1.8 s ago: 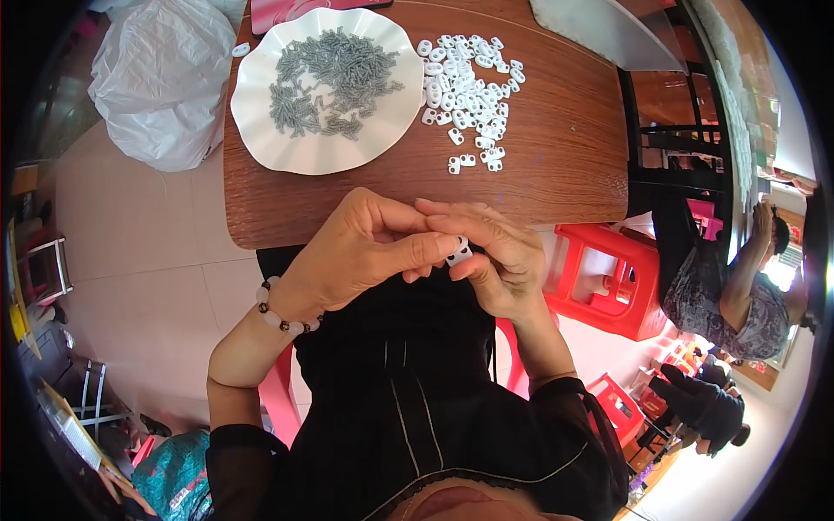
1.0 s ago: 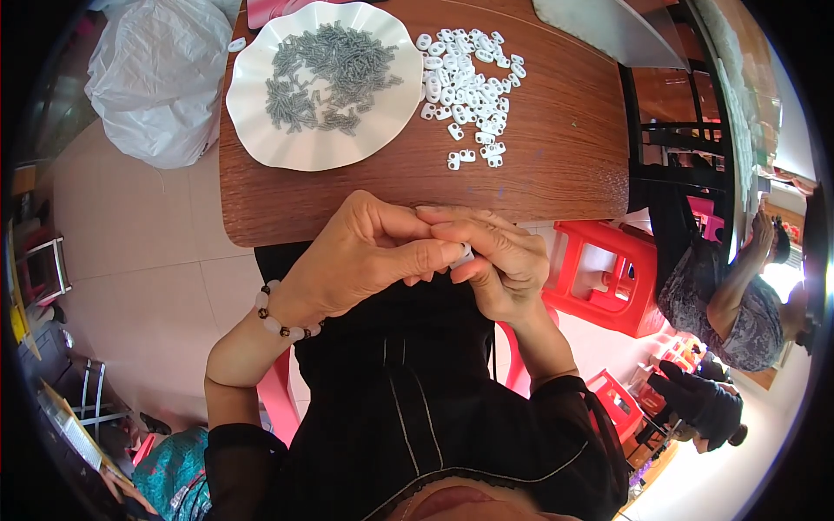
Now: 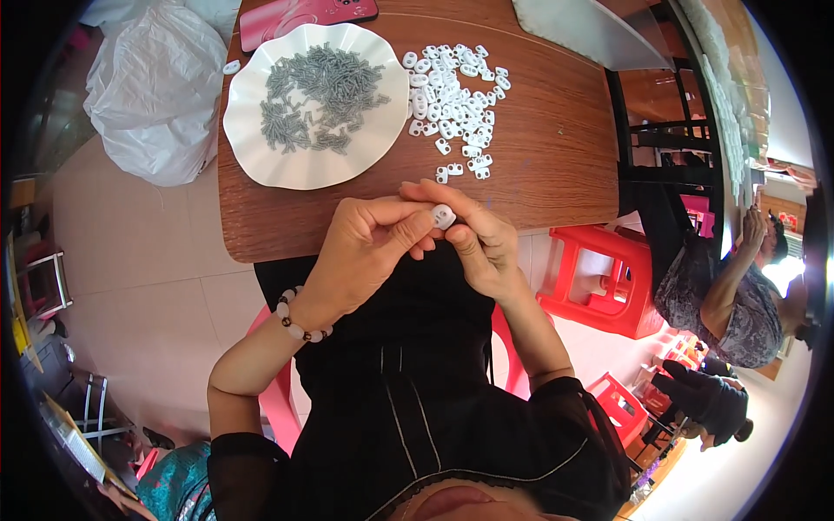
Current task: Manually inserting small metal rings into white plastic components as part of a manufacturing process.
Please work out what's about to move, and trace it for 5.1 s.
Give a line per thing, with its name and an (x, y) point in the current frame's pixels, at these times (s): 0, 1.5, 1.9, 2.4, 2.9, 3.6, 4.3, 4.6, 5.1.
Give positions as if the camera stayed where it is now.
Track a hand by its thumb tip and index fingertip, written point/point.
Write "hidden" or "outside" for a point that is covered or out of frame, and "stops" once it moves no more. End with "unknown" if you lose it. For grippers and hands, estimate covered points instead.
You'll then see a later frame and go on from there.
white plastic cord lock: (443, 216) (444, 211) (488, 152) hidden hidden hidden hidden hidden hidden
white oval plastic housing: (469, 70) (469, 70) (469, 70) (469, 70) (469, 70) (472, 83) (434, 214) (424, 214) (421, 215)
left hand: (438, 215)/(448, 224) (430, 207)/(443, 229) (417, 193)/(434, 213) (415, 192)/(429, 213) (417, 198)/(428, 220) (418, 202)/(433, 218) (422, 209)/(438, 216) (421, 210)/(430, 210) (423, 208)/(433, 204)
right hand: (454, 229)/(426, 183) (457, 216)/(426, 189) (496, 155)/(475, 134) outside (490, 77)/(485, 64) (482, 87)/(473, 77) (445, 217)/(438, 186) (464, 193)/(458, 169) (490, 170)/(489, 156)

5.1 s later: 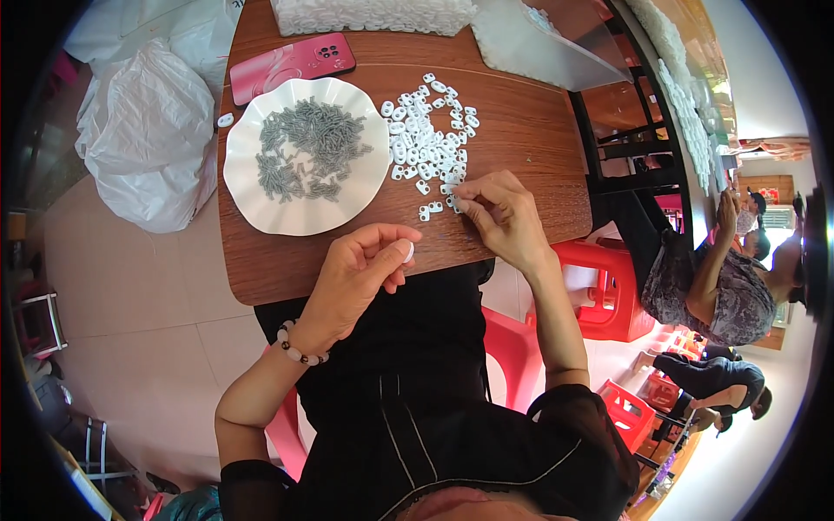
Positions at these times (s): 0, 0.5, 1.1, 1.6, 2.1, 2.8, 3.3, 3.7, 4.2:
white oval plastic housing: (408, 251) (407, 250) (329, 204) (276, 172) hidden hidden hidden hidden hidden
left hand: (409, 245)/(418, 241) (407, 242)/(414, 239) (346, 208)/(358, 207) (293, 168)/(287, 170) (298, 164)/(295, 159) (295, 157)/(294, 152) (300, 150)/(306, 146) (298, 161)/(305, 155) (304, 203)/(319, 186)
right hand: (466, 204)/(464, 191) (433, 220)/(426, 207) (425, 219)/(419, 207) (435, 211)/(430, 198) (428, 213)/(425, 204) (422, 217)/(420, 204) (423, 219)/(421, 208) (420, 219)/(419, 208) (416, 222)/(396, 208)

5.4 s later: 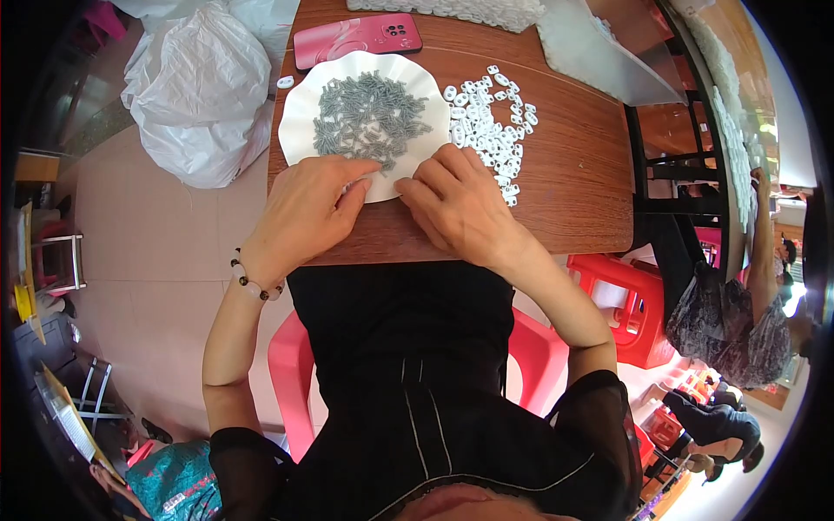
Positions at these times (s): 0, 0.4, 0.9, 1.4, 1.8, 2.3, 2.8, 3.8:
white two-hole plastic insert: hidden hidden (473, 237) (470, 243) (468, 248) stops
small metal spring: hidden hidden (449, 232) (449, 239) (450, 245) (457, 247) stops
left hand: (359, 184)/(372, 169) (364, 180)/(367, 169) (437, 224)/(444, 240) (431, 226)/(432, 230) (443, 243)/(443, 246) (447, 247)/(449, 250) stops
right hand: (418, 204)/(408, 190) (414, 206)/(409, 195) (463, 239)/(467, 233) (471, 235)/(464, 216) (470, 250)/(462, 233) (478, 248)/(473, 244) (474, 253)/(473, 242) (473, 254)/(472, 245)

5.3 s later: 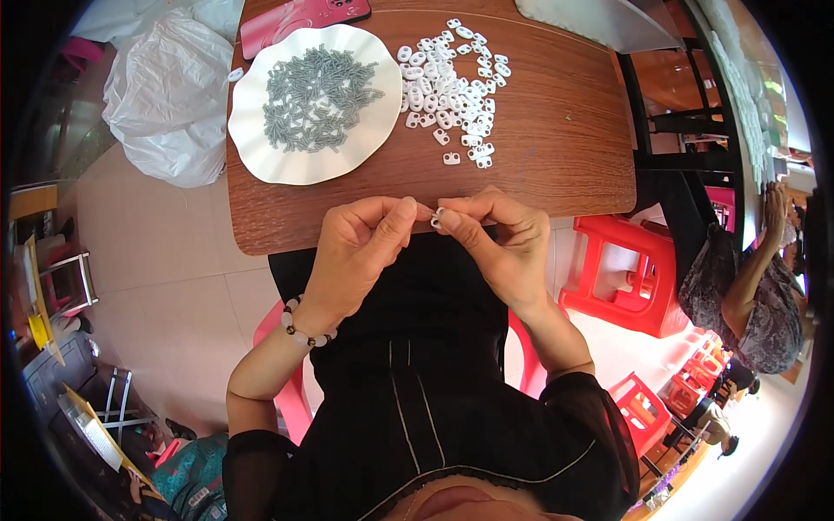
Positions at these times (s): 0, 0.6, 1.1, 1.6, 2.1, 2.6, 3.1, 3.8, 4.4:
white oval plastic housing: hidden (389, 223) (397, 218) (415, 207) (432, 209) (433, 212) (431, 211) (433, 214) (446, 234)
white two-hole plastic insert: (438, 218) (434, 220) (440, 209) (458, 209) (459, 226) (455, 227) (452, 227) (451, 228) (457, 242)
small metal spring: (433, 211) (432, 213) (435, 202) (453, 198) (448, 219) (445, 221) (444, 221) (444, 222) hidden
left hand: (409, 207)/(427, 221) (423, 212)/(428, 216) (395, 195)/(424, 194) (403, 205)/(420, 197) (414, 206)/(435, 203) (416, 210)/(433, 204) (416, 211)/(432, 202) (422, 214)/(433, 204) (438, 238)/(450, 226)
right hand: (447, 220)/(442, 209) (444, 223)/(440, 212) (449, 213)/(445, 200) (467, 206)/(464, 200) (465, 221)/(462, 214) (461, 224)/(459, 219) (460, 225)/(459, 217) (457, 226)/(459, 217) (454, 246)/(458, 212)

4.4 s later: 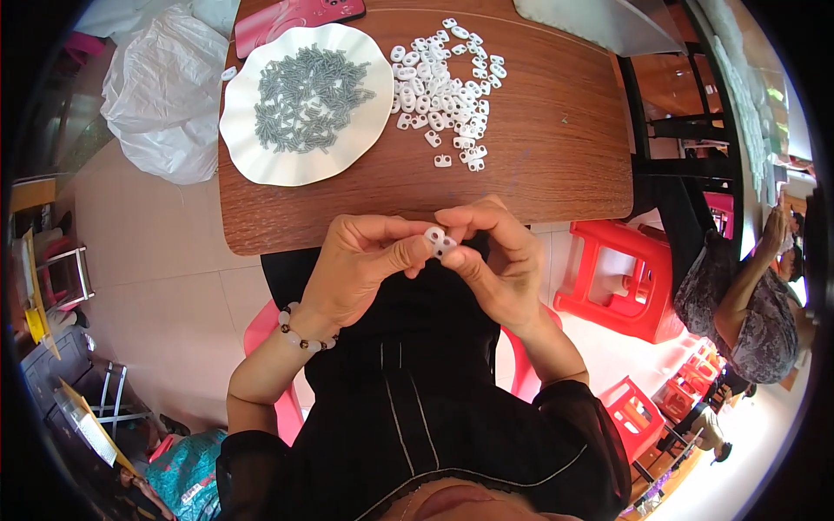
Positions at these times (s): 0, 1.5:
white oval plastic housing: (434, 238) (443, 264)
white two-hole plastic insert: (446, 247) (452, 269)
left hand: (426, 243)/(439, 230) (442, 269)/(442, 271)
right hand: (442, 251)/(447, 216) (439, 290)/(420, 237)

